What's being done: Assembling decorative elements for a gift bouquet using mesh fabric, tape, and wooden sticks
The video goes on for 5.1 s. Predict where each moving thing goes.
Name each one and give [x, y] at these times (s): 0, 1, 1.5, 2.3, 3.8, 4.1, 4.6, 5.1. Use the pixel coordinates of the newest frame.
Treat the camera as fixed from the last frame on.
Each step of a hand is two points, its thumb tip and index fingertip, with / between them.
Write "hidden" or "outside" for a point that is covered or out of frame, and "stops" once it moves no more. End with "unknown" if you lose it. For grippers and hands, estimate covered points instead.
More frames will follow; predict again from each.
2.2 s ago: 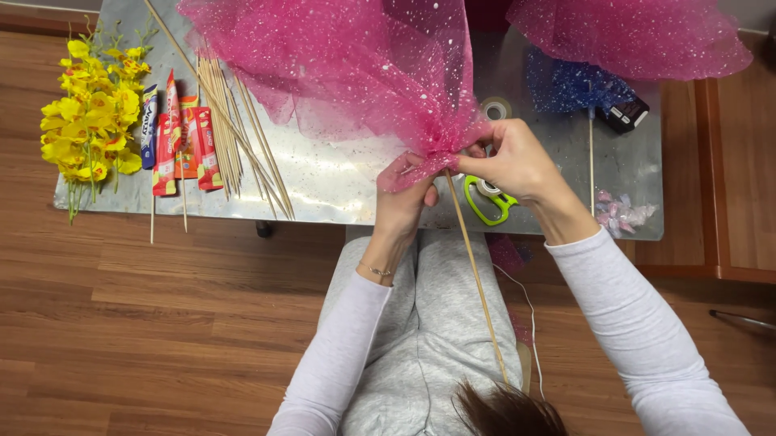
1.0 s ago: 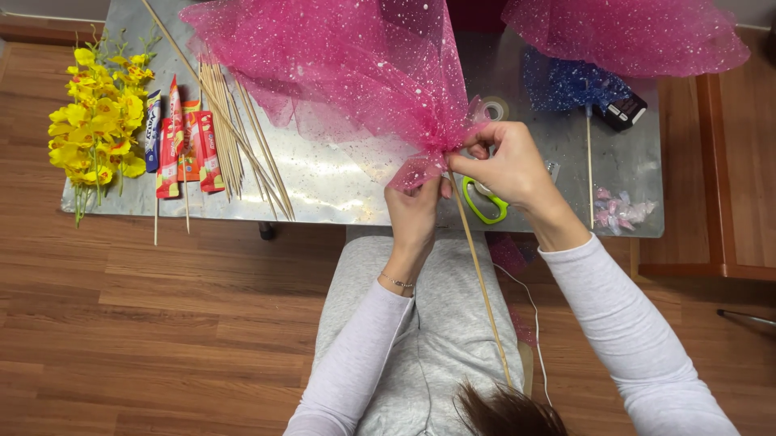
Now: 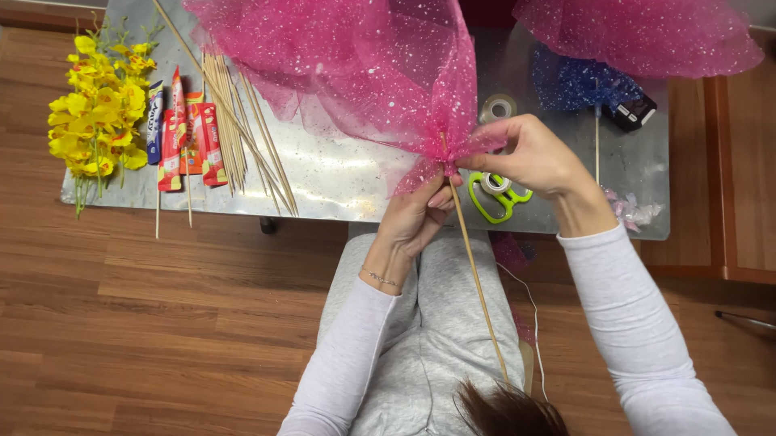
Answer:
right hand: [456, 166]/[456, 153] [453, 164]/[454, 160] [455, 165]/[454, 161] [449, 163]/[450, 152] [450, 177]/[448, 164] [451, 179]/[454, 160] [462, 177]/[465, 166] [466, 176]/[467, 164]

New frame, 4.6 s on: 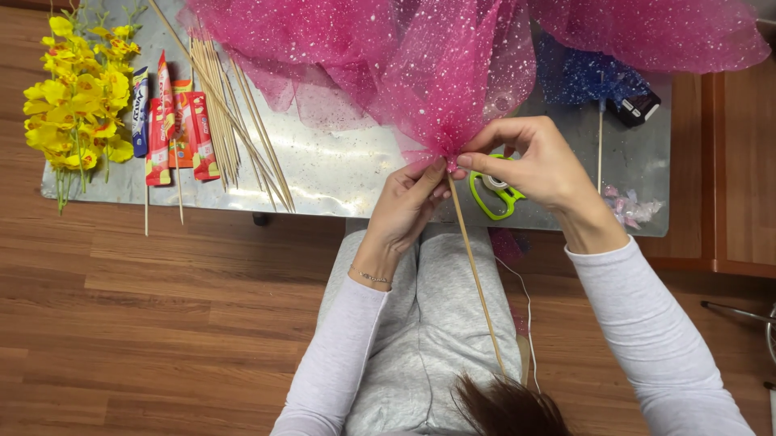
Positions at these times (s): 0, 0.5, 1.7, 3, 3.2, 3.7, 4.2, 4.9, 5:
left hand: [441, 157]/[449, 164] [451, 155]/[447, 156] [442, 154]/[444, 163] [422, 154]/[439, 154] [440, 171]/[437, 155] [464, 156]/[439, 146] [466, 148]/[440, 139] [460, 152]/[452, 148] [460, 150]/[454, 144]
right hand: [460, 167]/[464, 155] [465, 166]/[466, 153] [456, 167]/[461, 147] [448, 173]/[451, 169] [452, 165]/[459, 162] [462, 162]/[467, 170] [459, 166]/[464, 169] [461, 175]/[468, 163] [459, 175]/[464, 162]

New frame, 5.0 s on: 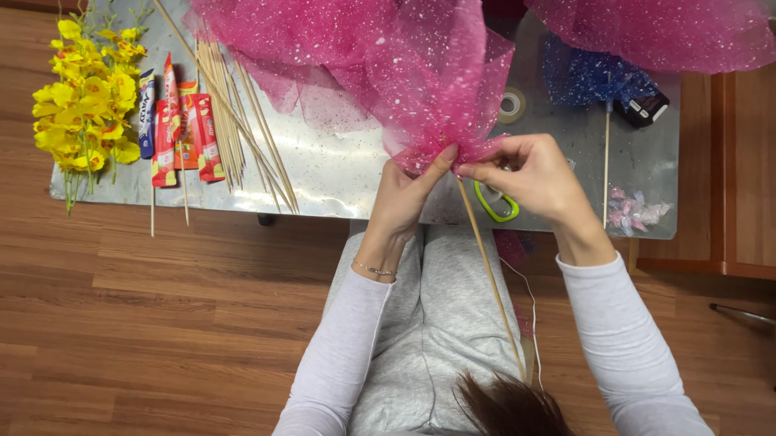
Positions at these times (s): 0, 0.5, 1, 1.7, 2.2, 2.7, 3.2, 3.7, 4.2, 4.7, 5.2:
left hand: [462, 150]/[456, 143] [458, 157]/[444, 137] [463, 150]/[433, 134] [460, 152]/[453, 150] [453, 151]/[456, 150] [458, 172]/[434, 171] [455, 174]/[442, 183] [452, 159]/[441, 169] [439, 158]/[444, 170] [437, 162]/[454, 168] [449, 156]/[443, 164]
right hand: [461, 175]/[466, 162] [465, 167]/[472, 159] [458, 169]/[467, 169] [471, 184]/[467, 171] [459, 185]/[456, 177] [456, 181]/[461, 177] [454, 188]/[459, 183] [460, 185]/[467, 177] [450, 179]/[454, 179] stops

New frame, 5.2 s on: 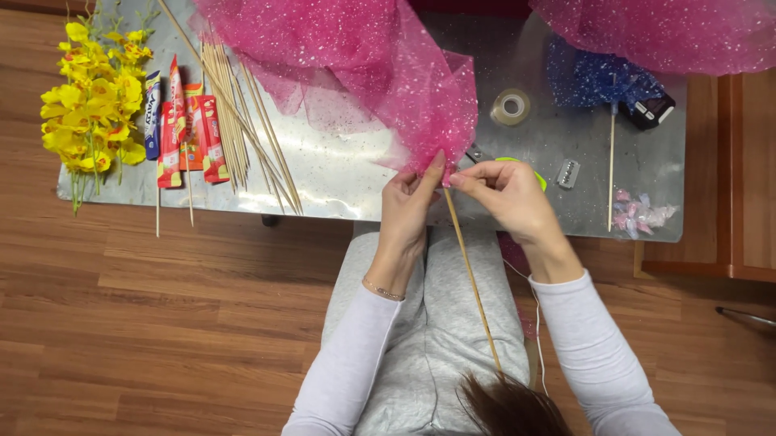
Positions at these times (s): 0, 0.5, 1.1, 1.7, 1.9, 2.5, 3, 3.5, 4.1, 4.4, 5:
left hand: [448, 156]/[442, 164] [436, 158]/[452, 170] [446, 175]/[428, 168] [447, 163]/[447, 168] [441, 161]/[453, 173] [452, 167]/[442, 170] [437, 164]/[450, 173] [451, 170]/[443, 176] [453, 177]/[450, 181] [451, 173]/[446, 185] [445, 169]/[455, 177]

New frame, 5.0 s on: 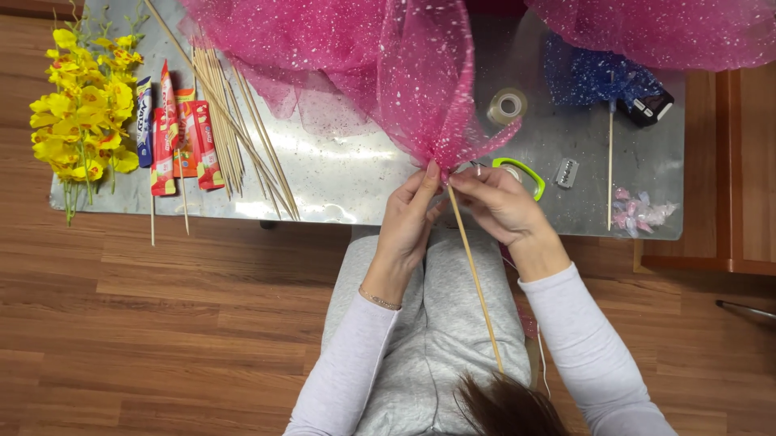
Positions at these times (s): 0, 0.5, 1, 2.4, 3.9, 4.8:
pink glitter mesh on a wooden stick: [436, 136] [435, 137] [444, 140] [454, 128] [458, 132] [461, 119]
left hand: [440, 167]/[451, 175] [443, 167]/[443, 172] [455, 180]/[443, 174] [465, 159]/[456, 164] [484, 166]/[461, 146] [474, 170]/[436, 131]
right hand: [453, 177]/[451, 181] [453, 177]/[447, 187] [457, 178]/[456, 182] [471, 170]/[463, 184] [478, 169]/[466, 173] [466, 146]/[482, 133]

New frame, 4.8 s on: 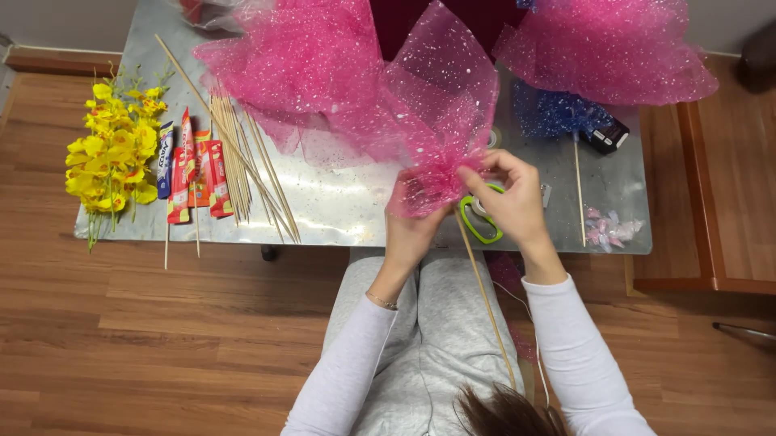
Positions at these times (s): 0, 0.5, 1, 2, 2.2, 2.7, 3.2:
pink glitter mesh on a wooden stick: [449, 157] [438, 161] [442, 152] [458, 150] [466, 148] [458, 150] [468, 150]
left hand: [462, 201]/[428, 169] [453, 194]/[412, 161] [461, 190]/[404, 167] [426, 173]/[441, 170] [454, 186]/[450, 194] [468, 182]/[456, 169] [473, 190]/[456, 155]
right hand: [454, 180]/[467, 169] [452, 169]/[462, 159] [449, 165]/[460, 151] [475, 150]/[486, 145] [486, 145]/[495, 139] [492, 136]/[499, 121] [552, 42]/[547, 22]

